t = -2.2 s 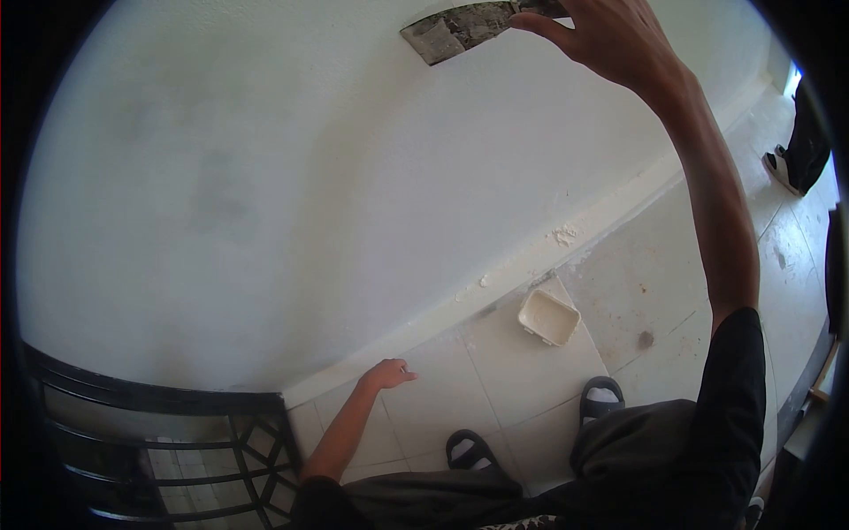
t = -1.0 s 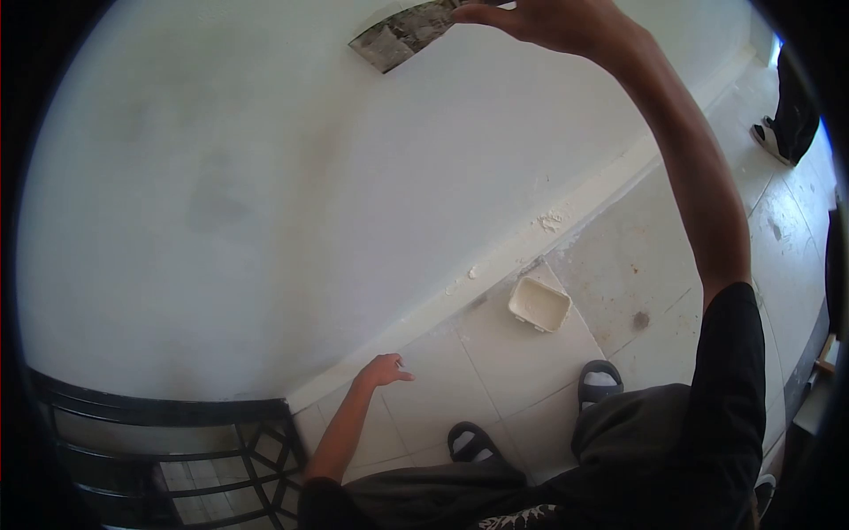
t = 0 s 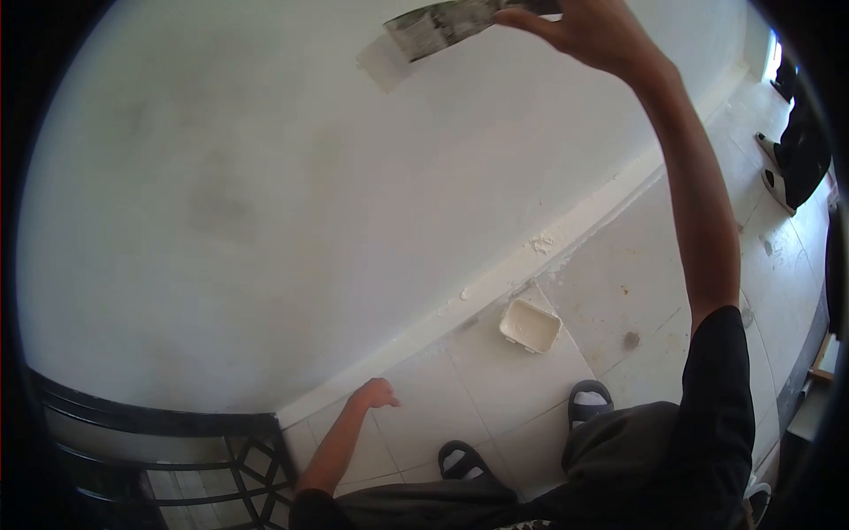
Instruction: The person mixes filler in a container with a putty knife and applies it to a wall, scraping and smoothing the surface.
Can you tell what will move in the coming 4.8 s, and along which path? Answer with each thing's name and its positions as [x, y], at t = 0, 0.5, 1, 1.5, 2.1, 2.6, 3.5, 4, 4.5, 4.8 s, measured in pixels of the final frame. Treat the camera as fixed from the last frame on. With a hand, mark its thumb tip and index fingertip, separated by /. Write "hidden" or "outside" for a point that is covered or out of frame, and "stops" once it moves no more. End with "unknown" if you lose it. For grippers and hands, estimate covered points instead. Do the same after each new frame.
metal putty knife: [483, 16] [479, 109] [459, 96] [469, 115] [468, 96] [446, 99] [460, 117] [461, 108] [457, 100] [457, 120]
left hand: [400, 405]/[388, 401] [406, 390]/[390, 395] [405, 390]/[389, 395] [405, 388]/[390, 393] [404, 390]/[389, 395] [402, 389]/[387, 396] [399, 387]/[383, 395] [397, 387]/[383, 393] [397, 404]/[387, 396] [399, 399]/[386, 395]
right hand: [507, 14]/[543, 7] [482, 127]/[505, 158] [449, 108]/[473, 142] [464, 125]/[484, 159] [471, 114]/[487, 106] [443, 121]/[470, 116] [458, 133]/[483, 132] [461, 129]/[485, 124] [455, 120]/[477, 115] [455, 137]/[475, 131]

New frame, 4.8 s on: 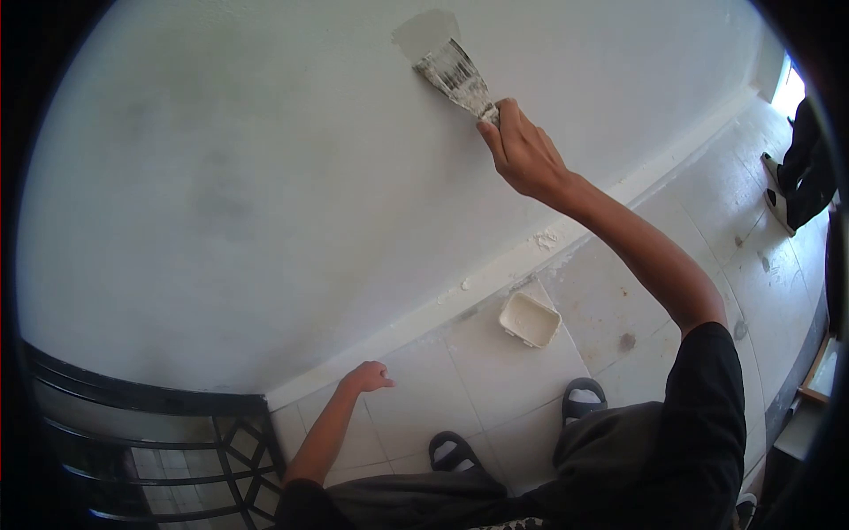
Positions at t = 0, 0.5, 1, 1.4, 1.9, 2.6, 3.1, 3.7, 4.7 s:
metal putty knife: [482, 106] [487, 110] [480, 110] [467, 87] [466, 104] [518, 227] [584, 300] [588, 285] [576, 256]
left hand: [394, 386]/[381, 381] [391, 391]/[382, 384] [394, 381]/[383, 378] [398, 378]/[385, 378] [399, 377]/[384, 377] [394, 377]/[387, 374] [439, 370]/[430, 360] [415, 370]/[408, 368] [416, 377]/[409, 374]
right hand: [479, 122]/[497, 119] [482, 125]/[501, 124] [476, 128]/[493, 129] [471, 95]/[469, 115] [473, 108]/[470, 137] [526, 242]/[528, 251] [569, 324]/[585, 320] [572, 309]/[584, 311] [572, 268]/[575, 278]

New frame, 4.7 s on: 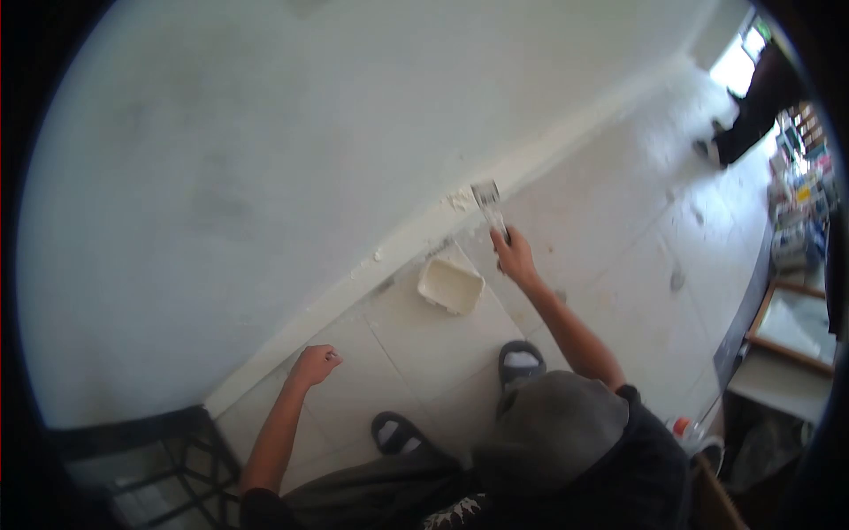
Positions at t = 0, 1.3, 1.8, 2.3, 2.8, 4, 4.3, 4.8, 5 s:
metal putty knife: [495, 216] [486, 187] [486, 185] [489, 190] [484, 190] [492, 181] stops
right hand: [491, 229]/[495, 239] [483, 198]/[489, 203] [484, 196]/[489, 201] [487, 200]/[492, 204] [485, 201]/[490, 217] [493, 191]/[498, 209] stops

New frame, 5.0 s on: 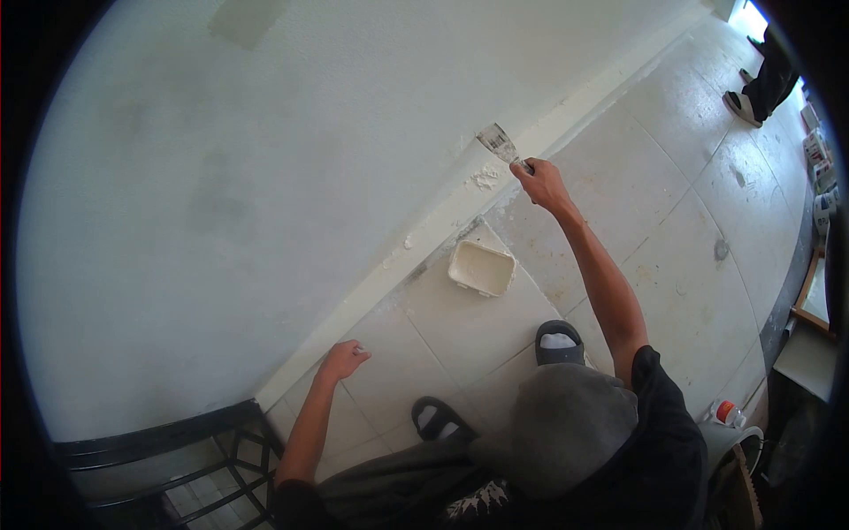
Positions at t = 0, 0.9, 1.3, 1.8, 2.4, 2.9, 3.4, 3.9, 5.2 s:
metal putty knife: [511, 155] [511, 154] [510, 153] [523, 170] [488, 238] [493, 244] [527, 259] [525, 245] hidden
right hand: [513, 165]/[524, 181] [514, 166]/[525, 176] [513, 164]/[524, 176] [524, 184]/[535, 185] [490, 268]/[491, 261] [501, 264]/[506, 259] [532, 275]/[532, 272] [527, 260]/[529, 255] unknown

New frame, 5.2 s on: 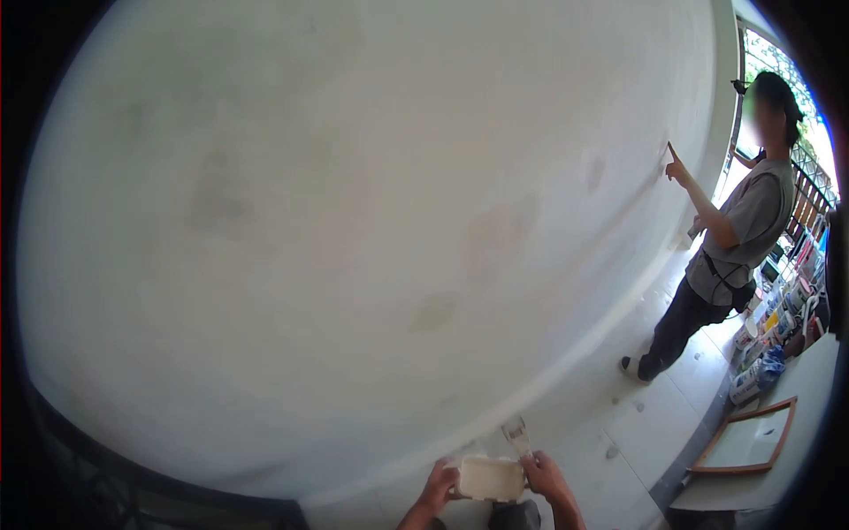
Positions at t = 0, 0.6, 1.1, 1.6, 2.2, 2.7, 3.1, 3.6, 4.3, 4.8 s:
metal putty knife: [524, 448] [391, 472] [303, 489] [300, 526] [300, 516] [304, 508] [317, 509] [320, 477] [378, 107] [374, 105]
cream rectangular filler container: [491, 478] [399, 519] [317, 522] [276, 510] [276, 514] [279, 514] [286, 507] [306, 499] [318, 493] [324, 488]
left hand: [455, 471]/[455, 462] [341, 522]/[366, 506] [272, 529]/[280, 512] [251, 520]/[250, 504] [253, 519]/[253, 504] [258, 520]/[256, 503] [257, 510]/[264, 497] [260, 501]/[277, 491] [299, 510]/[298, 500] [311, 505]/[306, 498]
right hand: [526, 458]/[527, 461] [397, 483]/[414, 477] [311, 504]/[327, 491] outside outside/[314, 518] [313, 524]/[319, 508] [322, 524]/[333, 508] [323, 505]/[334, 477] [406, 126]/[378, 112] [394, 122]/[376, 108]

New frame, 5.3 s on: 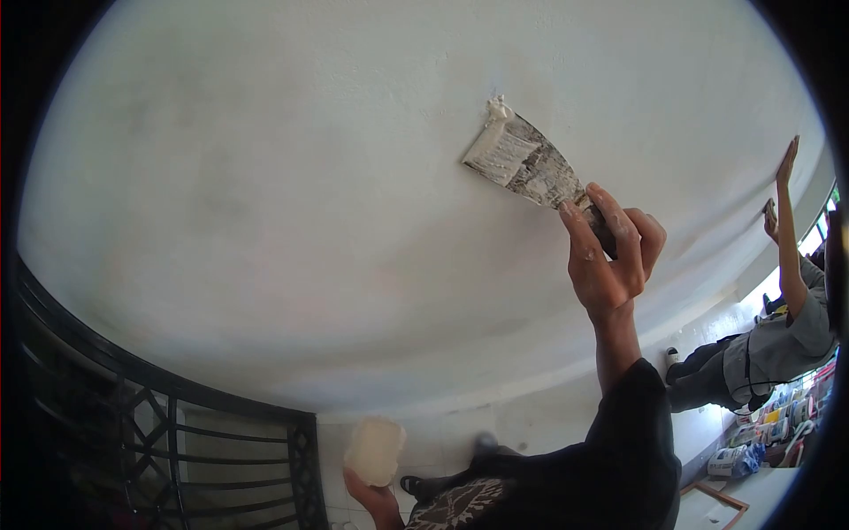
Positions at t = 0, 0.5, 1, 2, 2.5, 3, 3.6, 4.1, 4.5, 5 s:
metal putty knife: [554, 185] [555, 182] [529, 191] [506, 201] [506, 207] [510, 210] [515, 213] [522, 198] [529, 206] [523, 191]
cream rectangular filler container: [374, 450] [375, 451] [374, 453] [364, 459] [363, 461] [363, 465] [363, 465] [365, 466] hidden hidden
left hand: [356, 469]/[357, 451] [358, 468]/[357, 458] [367, 467]/[358, 457] [348, 479]/[344, 461] [336, 481]/[341, 461] [349, 484]/[343, 467] [336, 486]/[341, 467] [336, 487]/[341, 466] unknown
right hand: [571, 215]/[563, 210] [571, 217]/[561, 208] [540, 235]/[535, 216] [497, 251]/[506, 224] [505, 249]/[502, 226] unknown

